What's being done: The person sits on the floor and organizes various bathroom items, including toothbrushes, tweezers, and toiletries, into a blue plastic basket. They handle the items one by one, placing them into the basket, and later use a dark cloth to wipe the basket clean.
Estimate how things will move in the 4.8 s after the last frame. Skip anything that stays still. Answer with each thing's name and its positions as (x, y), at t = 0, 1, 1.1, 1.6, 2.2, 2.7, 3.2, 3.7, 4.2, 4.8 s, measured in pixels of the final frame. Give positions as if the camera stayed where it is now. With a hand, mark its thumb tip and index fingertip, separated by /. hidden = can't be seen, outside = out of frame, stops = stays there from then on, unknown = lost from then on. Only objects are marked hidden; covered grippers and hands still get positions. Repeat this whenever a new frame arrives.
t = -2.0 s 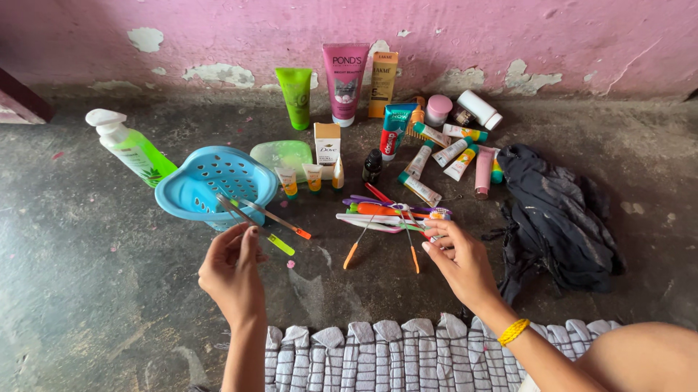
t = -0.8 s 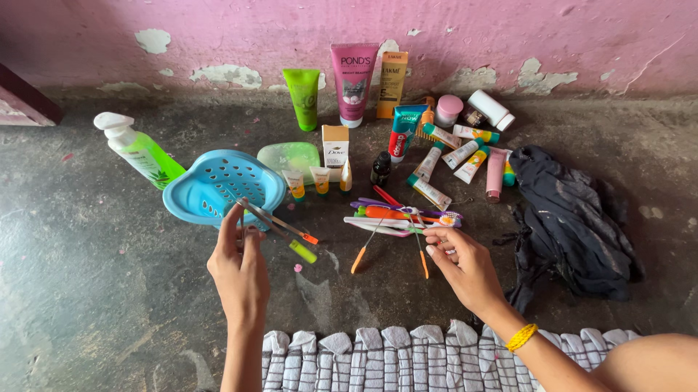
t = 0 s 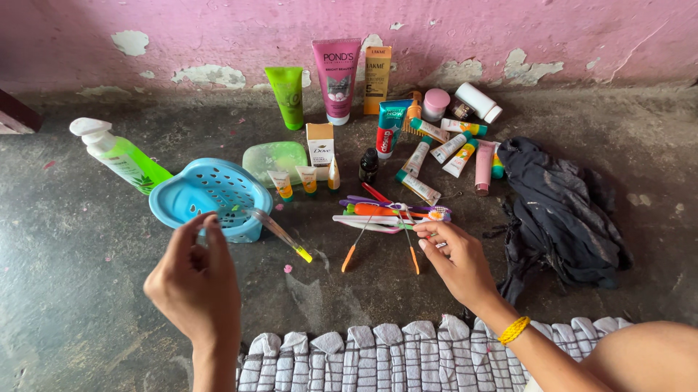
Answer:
red-tipped tongue cleaner: (277, 228) (277, 228) (277, 228) (277, 228) (277, 228) (277, 228) (271, 221) (264, 228) (261, 237) (370, 196)
steel wire tongue cleaner: (224, 216) (383, 222) (391, 227) (389, 218) (378, 221) stops
left hand: (210, 221)/(206, 213) (363, 244)/(354, 227) (350, 241)/(344, 228) (343, 256)/(345, 248) (334, 245)/(334, 235) (281, 239)/(262, 238) (286, 233)/(287, 230) (281, 229)/(277, 230) (263, 228)/(261, 235) (368, 241)/(353, 239)
right hand: (422, 243)/(418, 229) (408, 250)/(403, 243) (418, 238)/(412, 232) (418, 239)/(417, 211) (422, 236)/(419, 220) (412, 239)/(410, 224) (411, 240)/(408, 226) (409, 239)/(406, 228) (404, 239)/(403, 228) (392, 256)/(391, 248)

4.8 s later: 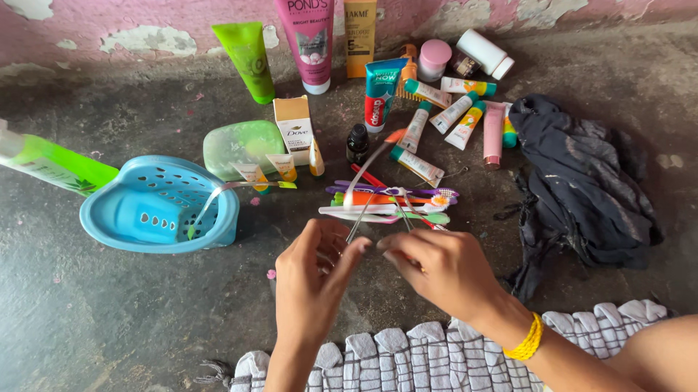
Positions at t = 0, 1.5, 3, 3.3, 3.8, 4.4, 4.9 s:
blue plastic basket: (159, 205) (159, 205) (216, 215) (234, 223) (272, 228) (285, 230) (290, 225)
green-tipped tongue cleaner: (231, 189) (231, 189) (303, 219) (312, 227) (353, 227) (360, 232) (366, 220)
red-tipped tongue cleaner: (362, 191) (392, 249) stops
left hand: (363, 242)/(344, 240) (312, 224)/(269, 183) (334, 265)/(299, 208) (349, 281)/(319, 219) (396, 295)/(367, 224) (401, 298)/(378, 231) (383, 274)/(358, 213)
right hand: (391, 256)/(390, 247) (398, 251)/(398, 232) (418, 250)/(410, 238) (421, 260)/(413, 246) (396, 267)/(391, 239) (398, 280)/(384, 244) (416, 253)/(416, 242)

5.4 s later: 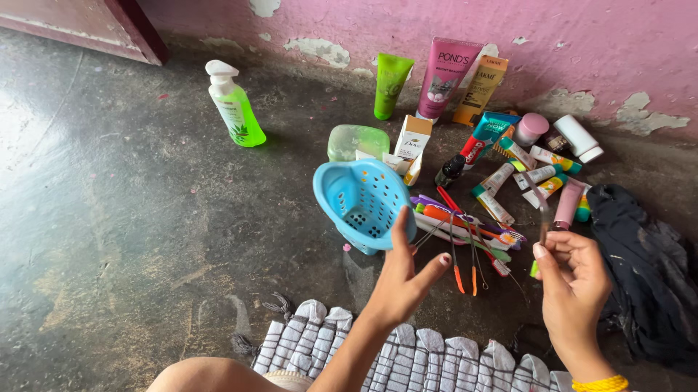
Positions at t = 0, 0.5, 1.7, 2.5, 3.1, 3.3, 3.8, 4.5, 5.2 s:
blue plastic basket: (363, 205) (349, 185) (349, 185) (392, 214) (498, 241) (506, 229) (533, 232) stops
dark cloth: (646, 272) (646, 272) (646, 272) (646, 272) (627, 263) (619, 269) (685, 267) (612, 283) (664, 299)
green-tipped tongue cleaner: (541, 218) (494, 236) hidden (511, 238) stops
bunch of toothbrushes: (464, 224) (464, 224) (458, 190) (482, 185) stops
left hand: (445, 260)/(401, 207) (447, 251)/(402, 191) (373, 195)/(368, 173) (373, 235)/(358, 229) (459, 260)/(448, 257) (466, 253)/(452, 252) (460, 287)/(453, 279) (556, 242)/(559, 242) (601, 243)/(583, 234)
right hand: (537, 248)/(551, 237) (485, 262)/(483, 243) (464, 212)/(460, 182) (609, 262)/(624, 233) (604, 254)/(619, 244) (611, 250)/(628, 244) outside (695, 256)/(684, 238) outside

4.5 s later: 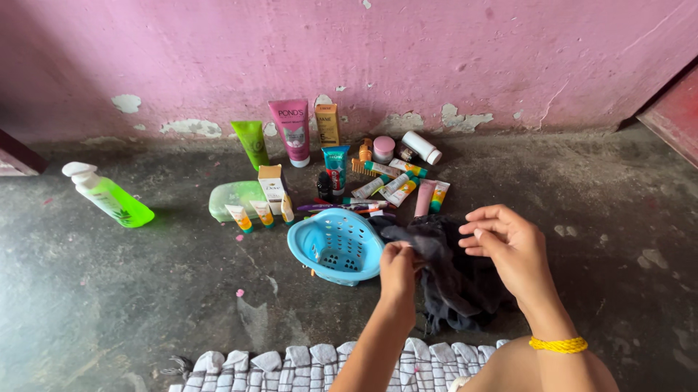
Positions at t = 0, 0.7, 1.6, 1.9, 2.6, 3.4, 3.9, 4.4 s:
blue plastic basket: (337, 247) (337, 247) (337, 247) (337, 247) (330, 268) (326, 269) (334, 275) (350, 269)
dark cloth: (453, 267) (466, 269) (453, 277) (460, 275) (445, 283) (449, 285) (450, 286) (448, 279)
left hand: (409, 245)/(413, 244) (421, 238)/(409, 234) (427, 257)/(414, 229) (341, 278)/(336, 233) (341, 291)/(333, 230) (347, 280)/(365, 241) (363, 293)/(384, 277) (352, 300)/(342, 242)
right hand: (480, 229)/(470, 218) (533, 228)/(522, 223) (465, 242)/(459, 212) (469, 228)/(480, 205) (445, 245)/(465, 211) (455, 245)/(467, 219) (455, 247)/(468, 222) (454, 237)/(480, 217)

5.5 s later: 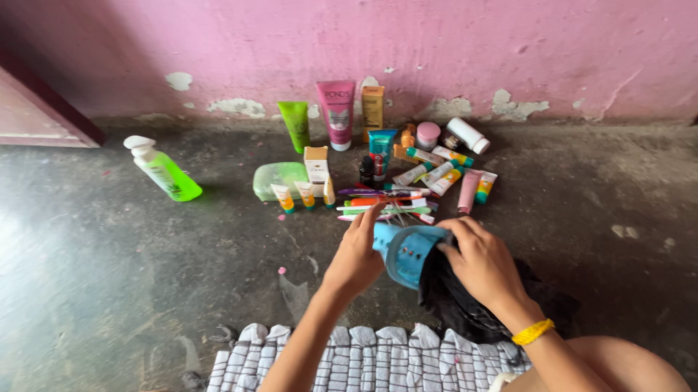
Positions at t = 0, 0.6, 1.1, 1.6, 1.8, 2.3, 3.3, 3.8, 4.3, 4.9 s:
blue plastic basket: (408, 254) (395, 266) (391, 264) (408, 271) (406, 273) (391, 258) (387, 248) (390, 250) stops
dark cloth: (474, 294) (458, 287) (463, 274) (485, 291) (486, 292) (483, 280) (483, 271) (465, 281) (481, 297) (482, 299)
left hand: (387, 252)/(388, 200) (407, 246)/(414, 232) (367, 250)/(383, 223) (385, 267)/(390, 243) (385, 269)/(387, 246) (371, 255)/(344, 224) (371, 288)/(387, 205) (376, 283)/(407, 207) (386, 279)/(435, 222) (397, 272)/(442, 228)
right hand: (443, 246)/(442, 226) (436, 254)/(432, 227) (454, 233)/(457, 202) (422, 253)/(417, 221) (427, 251)/(424, 221) (488, 230)/(493, 206) (502, 221)/(510, 209) (427, 255)/(427, 237) (394, 277)/(391, 274) (391, 279)/(391, 269)

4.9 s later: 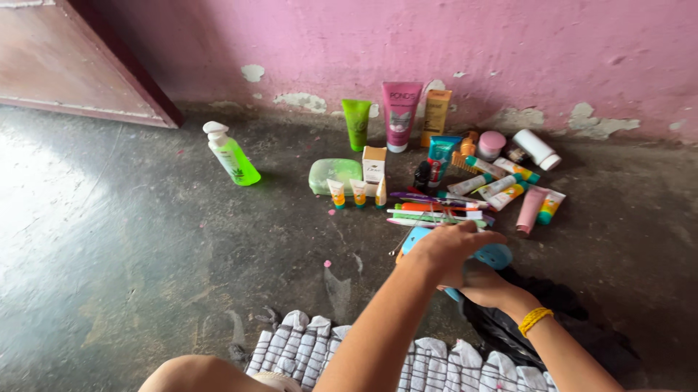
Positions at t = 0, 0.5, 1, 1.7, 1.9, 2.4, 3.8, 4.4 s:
blue plastic basket: (458, 255) (461, 248) (452, 248) (471, 248) (472, 251) (488, 230) (516, 222) (469, 223)
dark cloth: (540, 321) (546, 313) (538, 296) (558, 305) (561, 304) (552, 301) (548, 301) (555, 297)
bunch of toothbrushes: (436, 210) (436, 210) (436, 210) (436, 210) (436, 210) (436, 210) (438, 191) (433, 187)
left hand: (451, 278)/(506, 240) (428, 278)/(472, 209) (428, 278)/(469, 208) (434, 279)/(487, 219) (459, 264)/(485, 213) (431, 295)/(435, 263) (443, 231)/(430, 206) (411, 233)/(408, 190)
right hand: (441, 285)/(440, 275) (539, 280)/(522, 258) (467, 259)/(455, 241) (450, 305)/(442, 267) (462, 295)/(459, 289) (484, 267)/(483, 254) (507, 255)/(510, 235) (476, 264)/(480, 252)

